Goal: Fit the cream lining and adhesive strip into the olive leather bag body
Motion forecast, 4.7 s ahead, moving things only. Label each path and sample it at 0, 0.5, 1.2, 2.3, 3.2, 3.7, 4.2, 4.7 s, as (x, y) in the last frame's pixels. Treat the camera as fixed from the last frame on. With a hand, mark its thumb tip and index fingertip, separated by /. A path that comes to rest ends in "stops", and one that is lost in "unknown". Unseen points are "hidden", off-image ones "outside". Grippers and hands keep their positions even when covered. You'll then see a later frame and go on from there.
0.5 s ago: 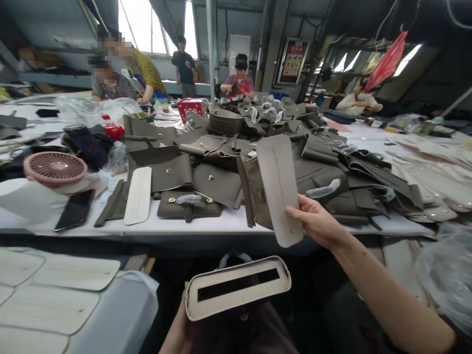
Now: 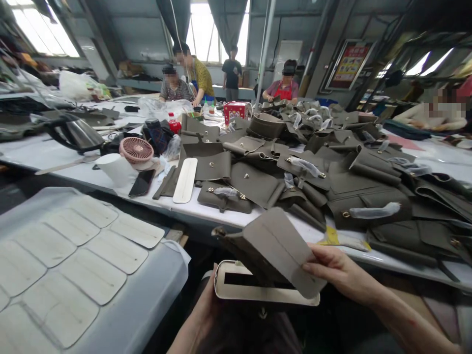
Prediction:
olive leather bag body: hidden hidden (258, 305) (257, 294) (257, 296) stops
cream oblong lining panel: (284, 252) (273, 281) (265, 283) (265, 280) (264, 279) (264, 281) (267, 281) (269, 282)
right hand: (304, 266)/(298, 266) (293, 277)/(284, 277) (267, 286)/(250, 270) (237, 289)/(223, 285) (230, 287)/(220, 278) (228, 286)/(220, 280) (230, 289)/(223, 281) (230, 290)/(222, 283)

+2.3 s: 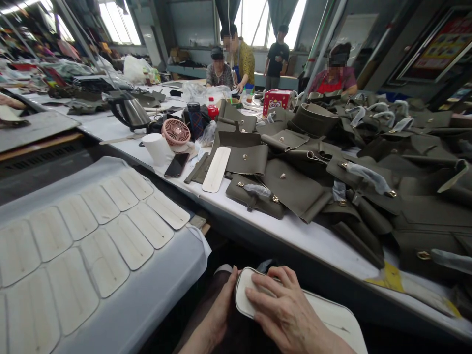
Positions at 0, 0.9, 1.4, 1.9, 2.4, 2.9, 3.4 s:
left hand: (239, 268)/(258, 274) (234, 269)/(247, 274) (234, 270)/(247, 272) (235, 275)/(252, 279) (238, 279)/(251, 274) (240, 280)/(248, 271) (245, 280)/(248, 268)
right hand: (263, 312)/(247, 300) (254, 306)/(244, 290) (253, 303)/(244, 292) (254, 308)/(247, 295) (254, 310)/(246, 297) (256, 310)/(247, 291) (261, 306)/(250, 287)

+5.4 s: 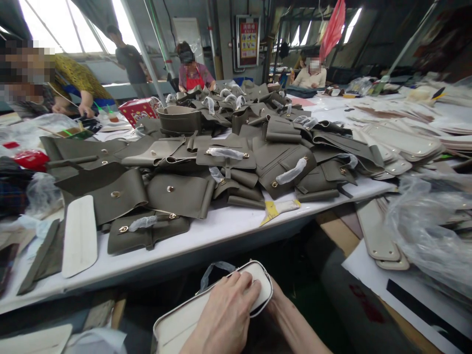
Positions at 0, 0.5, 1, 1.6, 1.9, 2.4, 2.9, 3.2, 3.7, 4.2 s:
olive leather bag body: (214, 317) (214, 321) (213, 324) (217, 330) (225, 326) (227, 326) (226, 326) (225, 327) (218, 319) (210, 311)
left hand: (245, 308)/(261, 298) (255, 303)/(264, 295) (249, 309)/(269, 291) (250, 269)/(259, 265) (250, 270)/(260, 267) (253, 275)/(258, 267) stops

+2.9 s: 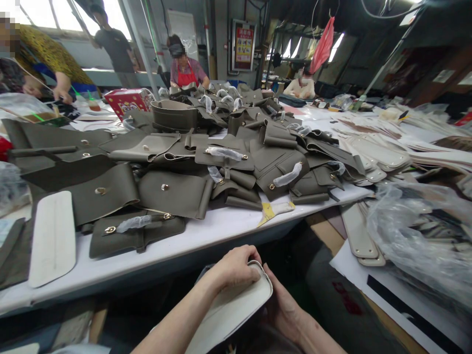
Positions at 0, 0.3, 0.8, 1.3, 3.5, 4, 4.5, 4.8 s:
olive leather bag body: (229, 329) (228, 330) (221, 323) (214, 314) (219, 311) (219, 311) (221, 323) (222, 334)
cream oblong lining panel: (221, 314) (223, 314) (219, 314) (215, 314) (221, 303) (219, 304) (220, 313) (220, 314)

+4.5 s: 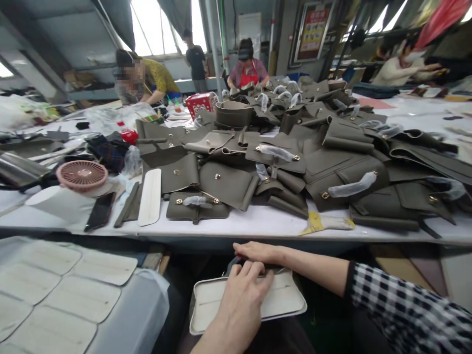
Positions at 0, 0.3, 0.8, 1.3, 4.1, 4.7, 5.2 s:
olive leather bag body: (249, 310) (248, 320) (240, 323) (230, 309) (241, 301) (238, 297) (241, 301)
cream oblong lining panel: (249, 300) (248, 302) (241, 309) (232, 308) (241, 305) stops
left hand: (263, 294)/(274, 278) (220, 288)/(229, 276) (202, 287)/(211, 282) (205, 275)/(218, 285) (281, 325)/(276, 326) (285, 307)/(277, 319) (285, 305)/(280, 319)
right hand: (231, 247)/(236, 264) (227, 261)/(232, 276) (220, 272)/(227, 281) (199, 283)/(211, 298) (281, 291)/(270, 288) (276, 275)/(269, 278) (301, 297)/(295, 303)

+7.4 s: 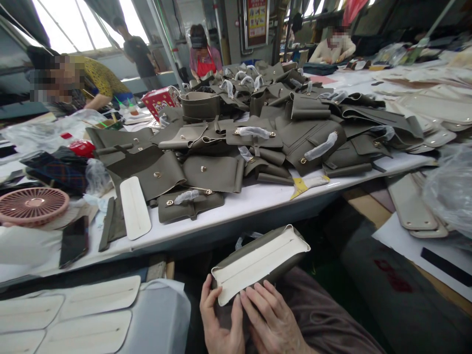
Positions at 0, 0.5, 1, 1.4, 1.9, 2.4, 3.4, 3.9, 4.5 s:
olive leather bag body: (260, 270) (266, 259) (271, 250) (273, 253) (277, 248) (275, 249) (275, 247) (273, 246) (269, 248)
cream oblong lining panel: (260, 264) (268, 257) (275, 251) (275, 253) (278, 249) (277, 251) (279, 249) (277, 249) (270, 251)
yellow scraper with wrapped handle: (309, 183) (309, 183) (309, 183) (335, 230) (333, 245) (330, 260) (333, 268) (324, 268) (297, 259)

